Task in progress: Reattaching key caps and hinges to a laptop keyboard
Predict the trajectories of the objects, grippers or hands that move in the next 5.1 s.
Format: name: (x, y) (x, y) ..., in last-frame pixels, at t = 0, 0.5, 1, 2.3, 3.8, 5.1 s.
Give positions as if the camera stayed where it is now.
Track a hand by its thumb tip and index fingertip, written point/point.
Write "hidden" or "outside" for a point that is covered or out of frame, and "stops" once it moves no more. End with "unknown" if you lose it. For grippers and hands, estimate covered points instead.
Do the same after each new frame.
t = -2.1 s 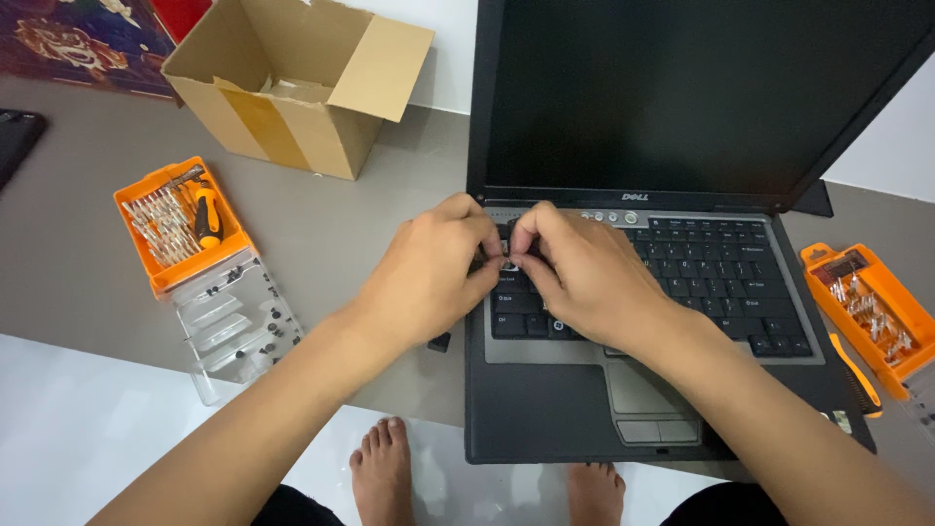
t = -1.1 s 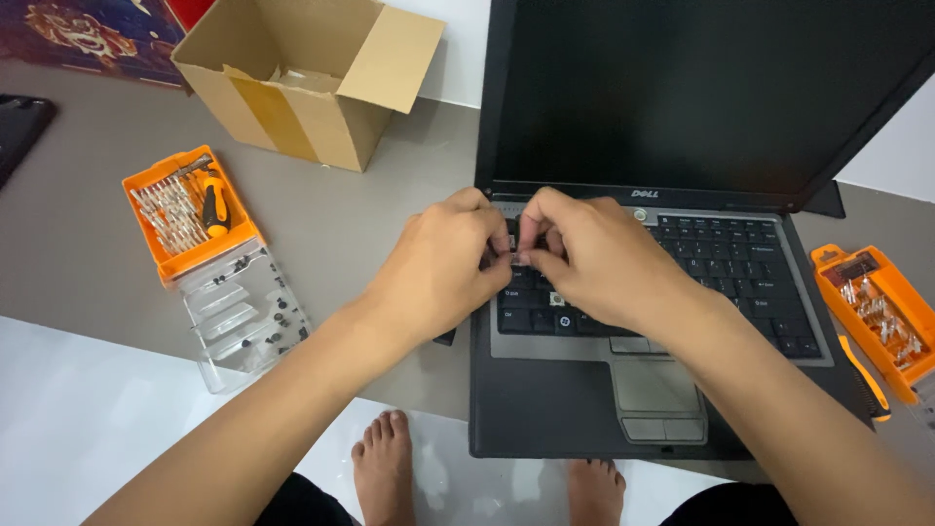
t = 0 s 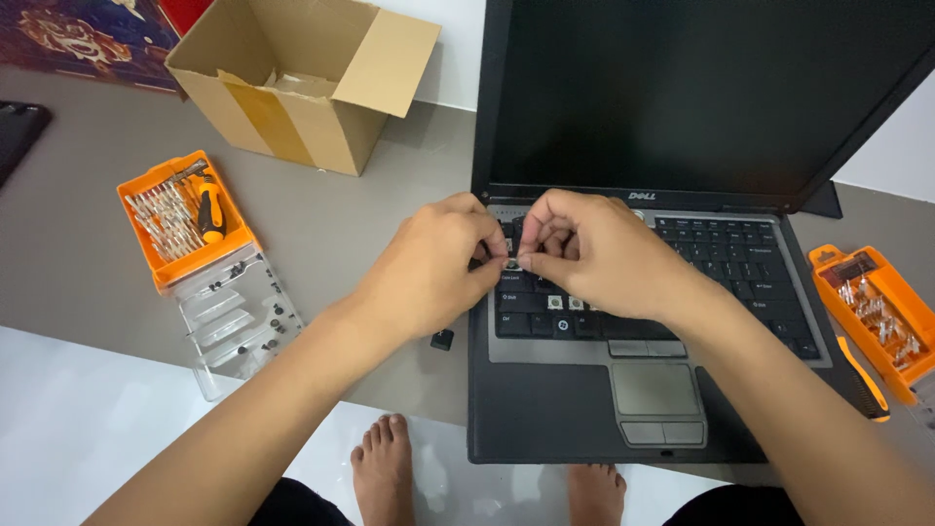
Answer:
black key cap: hidden hidden hidden (785, 210) outside outside
white plastic key hinge: (513, 264) (511, 262) (512, 260) (842, 216) (926, 271) (869, 262)
left hand: (497, 260)/(491, 264) (492, 256)/(492, 257) (488, 248)/(496, 247) (796, 246)/(804, 185) outside (934, 259)/outside
right hand: (528, 264)/(526, 251) (535, 266)/(527, 249) (533, 263)/(528, 248) (845, 229)/(845, 200) (928, 286)/outside (877, 271)/(906, 251)

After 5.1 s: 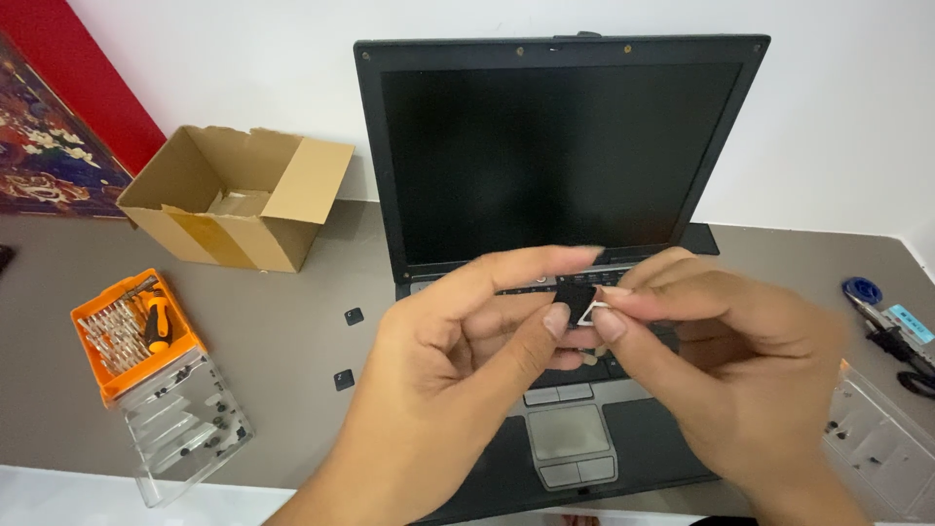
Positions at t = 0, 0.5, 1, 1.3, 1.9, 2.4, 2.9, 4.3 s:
black key cap: (573, 301) (565, 299) (558, 297) (558, 300) (560, 305) (560, 299) (563, 305) (551, 303)
white plastic key hinge: (592, 313) (582, 306) (584, 307) (586, 307) (578, 311) (574, 310) (576, 309) (564, 307)
left hand: (559, 317)/(590, 261) (551, 313)/(587, 273) (556, 311)/(581, 269) (557, 315)/(581, 268) (561, 318)/(584, 278) (558, 320)/(567, 278) (558, 323)/(574, 288) (552, 321)/(566, 292)
right hand: (600, 318)/(607, 303) (598, 310)/(601, 298) (604, 309)/(606, 304) (602, 313)/(603, 302) (592, 313)/(600, 310) (583, 313)/(589, 307) (583, 309)/(587, 305) (569, 304)/(575, 294)

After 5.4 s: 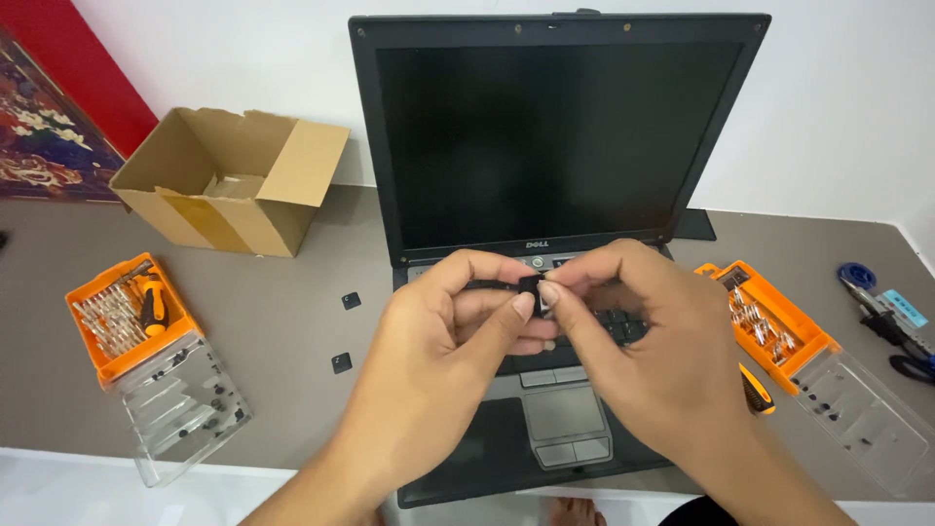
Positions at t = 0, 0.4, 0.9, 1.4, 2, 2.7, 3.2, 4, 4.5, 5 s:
black key cap: (529, 289) (532, 285) (534, 271) (521, 269) (530, 271) (536, 279) (538, 280) (538, 286) stops
white plastic key hinge: (544, 295) (550, 289) (555, 278) (559, 268) (561, 272) (556, 280) stops
left hand: (532, 298)/(538, 283) (529, 294)/(534, 277) (533, 285)/(536, 266) (518, 277)/(519, 259) (524, 282)/(533, 254) (532, 292)/(543, 268) (534, 293)/(542, 270) (535, 301)/(548, 274) (535, 297)/(546, 275) (542, 305)/(553, 278)
right hand: (548, 294)/(555, 290) (556, 287)/(560, 280) (559, 282)/(563, 266) (562, 282)/(561, 264) (560, 278)/(551, 260) (554, 285)/(546, 269) (558, 282)/(552, 274) (557, 284)/(550, 278) (554, 288)/(547, 282) (558, 283)/(555, 278)

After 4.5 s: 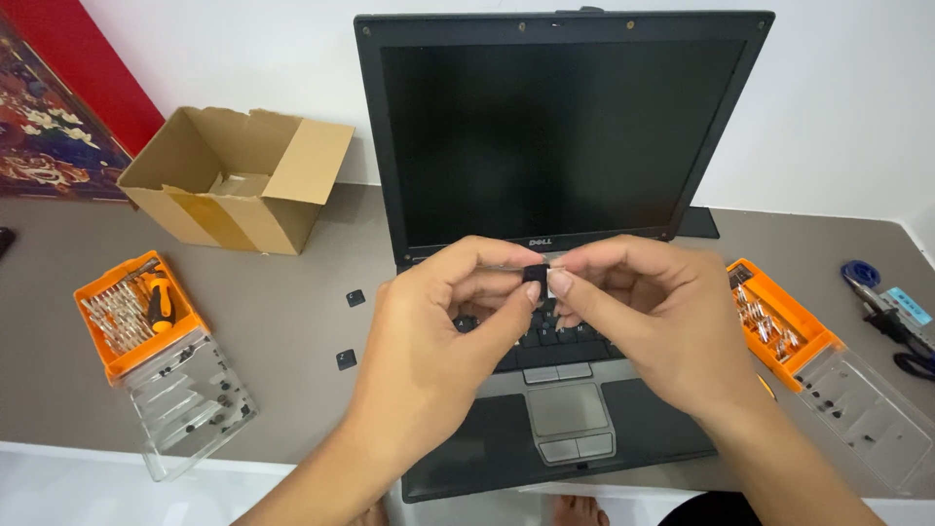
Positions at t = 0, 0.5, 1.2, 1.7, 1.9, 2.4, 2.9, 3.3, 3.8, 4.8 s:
white plastic key hinge: (552, 282) (555, 275) (549, 276) (549, 278) (548, 278) (547, 280) (543, 275) (539, 274) (534, 275) (546, 277)
right hand: (552, 281)/(546, 275) (557, 276)/(554, 271) (552, 281)/(553, 277) (551, 283)/(552, 279) (549, 282)/(549, 277) (549, 282)/(544, 276) (546, 280)/(546, 280) (542, 286)/(534, 266) (543, 288)/(533, 261) (551, 280)/(549, 268)

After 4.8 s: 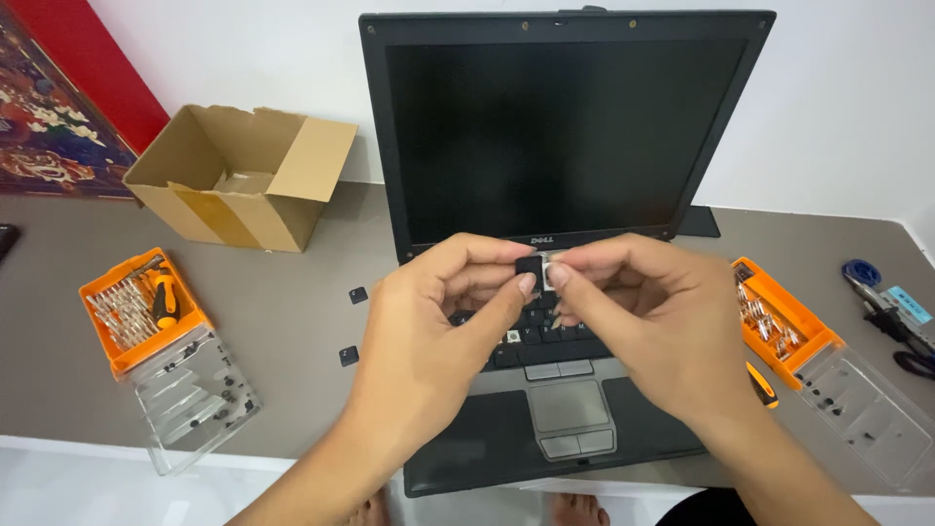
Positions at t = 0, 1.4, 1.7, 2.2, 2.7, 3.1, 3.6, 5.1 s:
right hand: (555, 277)/(553, 266) (548, 272)/(548, 269) (544, 272)/(546, 268) (546, 273)/(547, 268) (546, 275)/(544, 272) (541, 277)/(538, 274) (537, 283)/(528, 255) (540, 289)/(533, 260)

